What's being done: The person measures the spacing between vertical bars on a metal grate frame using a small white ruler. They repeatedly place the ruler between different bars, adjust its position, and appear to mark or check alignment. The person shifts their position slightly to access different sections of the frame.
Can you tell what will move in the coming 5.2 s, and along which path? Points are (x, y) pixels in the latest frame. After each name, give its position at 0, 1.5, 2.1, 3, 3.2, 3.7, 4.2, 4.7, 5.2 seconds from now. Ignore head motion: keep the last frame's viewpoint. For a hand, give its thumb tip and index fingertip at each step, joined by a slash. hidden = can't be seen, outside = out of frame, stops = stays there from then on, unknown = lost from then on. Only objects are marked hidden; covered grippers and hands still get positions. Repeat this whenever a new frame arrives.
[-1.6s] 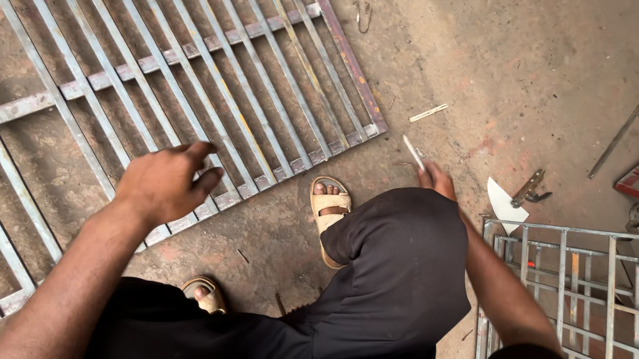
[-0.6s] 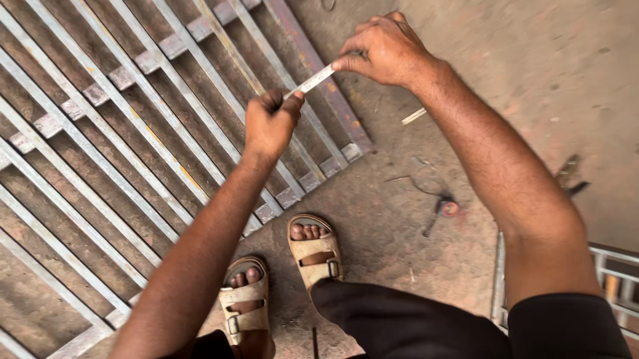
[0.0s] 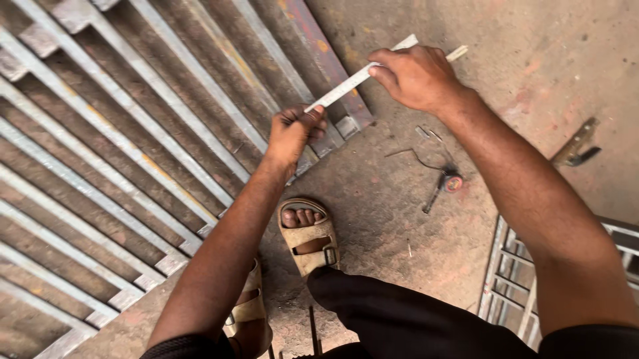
small white ruler: (359, 76) (386, 70) (381, 97) (386, 93) (394, 100) (379, 108) (373, 107) stops
left hand: (318, 105)/(322, 114) (300, 68)/(281, 41) (301, 94)/(280, 68) (308, 80)/(288, 50) (308, 91)/(287, 61) (299, 98)/(278, 71) stops
right hand: (371, 70)/(374, 57) (394, 71)/(400, 61) (390, 94)/(400, 89) (393, 92)/(399, 82) (397, 97)/(406, 89) (384, 105)/(392, 98) (377, 105)/(385, 98) (377, 103)/(384, 97) (375, 108)/(382, 103)

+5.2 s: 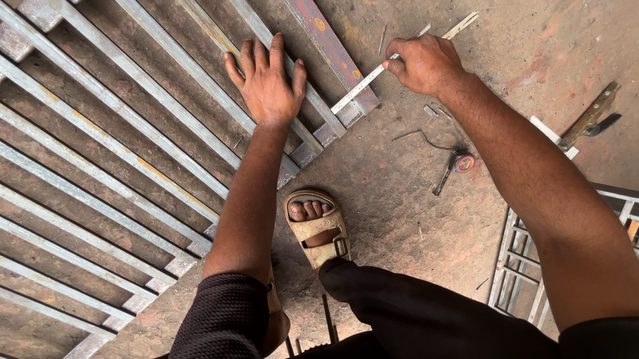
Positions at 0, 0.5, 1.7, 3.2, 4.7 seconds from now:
small white ruler: (380, 69) (394, 44) (354, 99) outside (421, 57)
left hand: (299, 61)/(276, 33) (302, 35)/outside (107, 226)/(24, 159) (187, 142)/(103, 52) (323, 63)/(295, 20)
right hand: (386, 66)/(393, 59) (403, 34)/(409, 25) (378, 96)/(370, 55) outside (427, 54)/(438, 42)

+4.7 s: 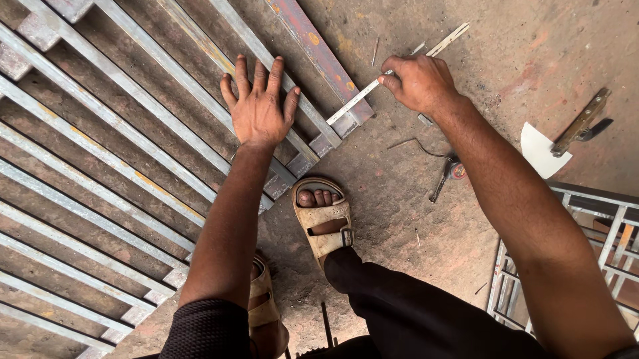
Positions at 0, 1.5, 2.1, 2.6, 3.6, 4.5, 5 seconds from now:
small white ruler: (375, 84) (372, 85) (372, 86) (372, 86) (366, 109) (359, 110) (357, 110)
left hand: (298, 89)/(277, 57) (297, 93)/(275, 62) (296, 93)/(274, 62) (295, 94)/(275, 63) (277, 94)/(258, 65) (268, 97)/(249, 73) (265, 98)/(248, 74)
right hand: (379, 81)/(388, 72) (376, 82)/(383, 74) (376, 83)/(382, 74) (376, 84)/(382, 76) (371, 104)/(378, 96) (363, 109)/(370, 100) (361, 109)/(367, 100)

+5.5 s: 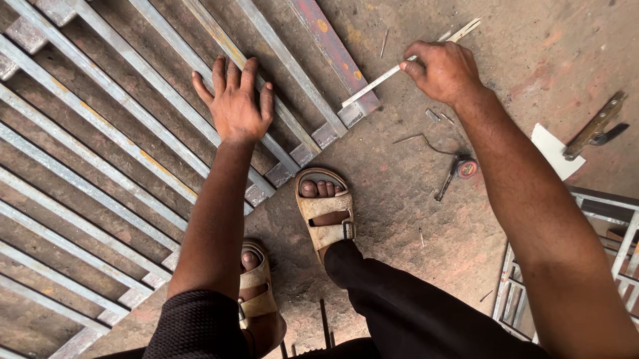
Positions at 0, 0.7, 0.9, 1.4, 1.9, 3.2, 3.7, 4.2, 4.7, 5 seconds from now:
small white ruler: (395, 70) (385, 74) stops
right hand: (401, 67)/(408, 58) (389, 73)/(397, 63) (390, 72)/(397, 63) (389, 71)/(397, 63) (387, 71)/(394, 62) stops

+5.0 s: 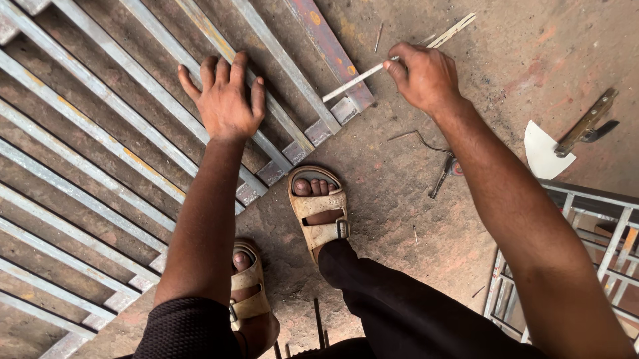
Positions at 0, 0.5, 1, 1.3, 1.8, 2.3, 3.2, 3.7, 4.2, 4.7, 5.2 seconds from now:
small white ruler: (378, 68) (358, 96) (357, 96) (363, 91) (345, 115) (347, 112) (349, 111) (365, 93) (373, 61) (381, 28) (385, 91)
yellow-stained metal bar: (230, 55) (230, 55) (230, 55) (230, 55) (230, 55) (230, 55) (230, 55) (230, 55) (230, 55) (230, 55) (165, 84)
left hand: (259, 81)/(241, 53) (265, 80)/(246, 52) (265, 81)/(246, 53) (256, 82)/(231, 50) (249, 77)/(210, 44) (245, 71)/(208, 40) (246, 69)/(216, 51) (235, 70)/(209, 53) (284, 54)/(252, 12) (268, 33)/outside (271, 55)/(246, 26)
right hand: (382, 70)/(389, 62) (362, 95)/(370, 86) (361, 94)/(370, 85) (364, 89)/(370, 79) (349, 110)/(358, 102) (351, 108)/(359, 101) (355, 108)/(364, 100) (376, 91)/(384, 82) (313, 35)/(318, 12) (344, 16)/outside (396, 92)/(403, 82)

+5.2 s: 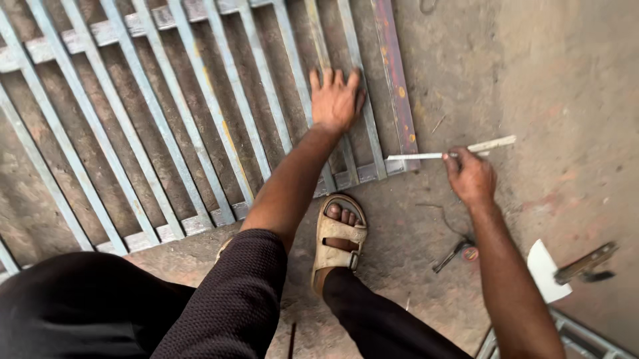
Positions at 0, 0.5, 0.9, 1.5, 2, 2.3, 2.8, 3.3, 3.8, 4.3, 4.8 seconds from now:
small white ruler: (437, 156) (472, 171) (460, 167) (464, 162) (476, 155) (467, 150) (458, 157) (462, 160) (463, 161) (453, 150) (450, 152)
grey metal bar: (364, 98) (364, 98) (364, 98) (364, 98) (364, 98) (389, 107) (389, 56) (380, 63) (376, 99) (380, 115) (382, 112)
yellow-stained metal bar: (324, 62) (367, 41) (358, 45) (349, 26) (362, 84) (357, 41) stops
blue-grey metal bar: (302, 85) (302, 85) (334, 40) (326, 18) (368, 64) stops
left hand: (363, 93)/(355, 67) (406, 86)/(399, 60) (356, 48)/(347, 10) (347, 28)/outside (367, 61)/(360, 29) (392, 53)/(379, 32) (391, 17)/outside (385, 28)/outside (373, 22)/(361, 28) (382, 113)/(378, 74) (387, 106)/(381, 67)
right hand: (447, 159)/(455, 154) (481, 174)/(489, 168) (467, 166)/(474, 161) (473, 166)/(479, 162) (484, 152)/(494, 149) (477, 146)/(485, 144) (468, 156)/(475, 150) (472, 159)/(478, 154) (472, 159)/(481, 156) (462, 148)/(470, 144) (459, 149)/(467, 146)

